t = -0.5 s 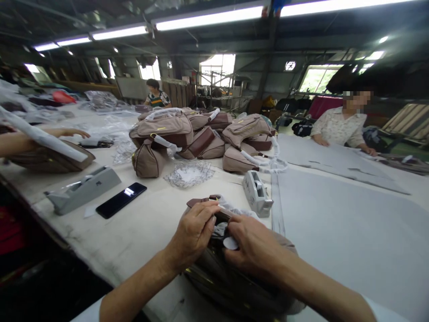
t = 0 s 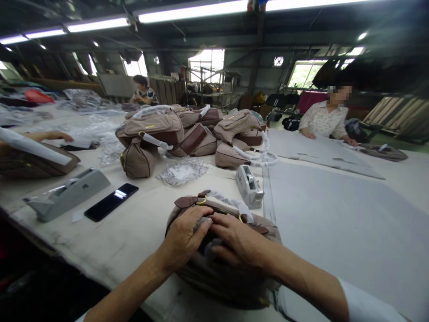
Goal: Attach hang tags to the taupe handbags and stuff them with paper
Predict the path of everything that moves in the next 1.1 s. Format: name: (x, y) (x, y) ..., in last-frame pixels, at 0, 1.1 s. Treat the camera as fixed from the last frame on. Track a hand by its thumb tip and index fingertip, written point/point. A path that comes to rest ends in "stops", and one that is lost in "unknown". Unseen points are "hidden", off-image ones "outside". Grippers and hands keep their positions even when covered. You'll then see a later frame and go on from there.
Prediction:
taupe handbag with brown trim: (225, 255) (210, 227)
grey-white stuffing paper sheet: (345, 228) (384, 258)
left hand: (207, 219)/(212, 211) (283, 291)/(290, 273)
right hand: (214, 255)/(209, 242) (337, 301)/(344, 311)

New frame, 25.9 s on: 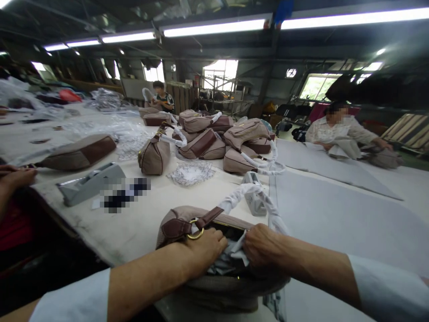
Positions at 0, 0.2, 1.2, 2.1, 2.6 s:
taupe handbag with brown trim: (221, 259) (212, 260) (224, 253) (228, 252) (229, 251)
grey-white stuffing paper sheet: (229, 253) (221, 246) (222, 230) (227, 233) (232, 233)
left hand: (211, 254)/(221, 249) (206, 251)/(215, 248) (193, 242)/(187, 238) (193, 245)/(193, 243) (200, 250)/(219, 240)
right hand: (252, 263)/(260, 264) (239, 256)/(236, 241) (264, 261)/(265, 254) (265, 251)/(264, 253) (260, 251)/(246, 246)

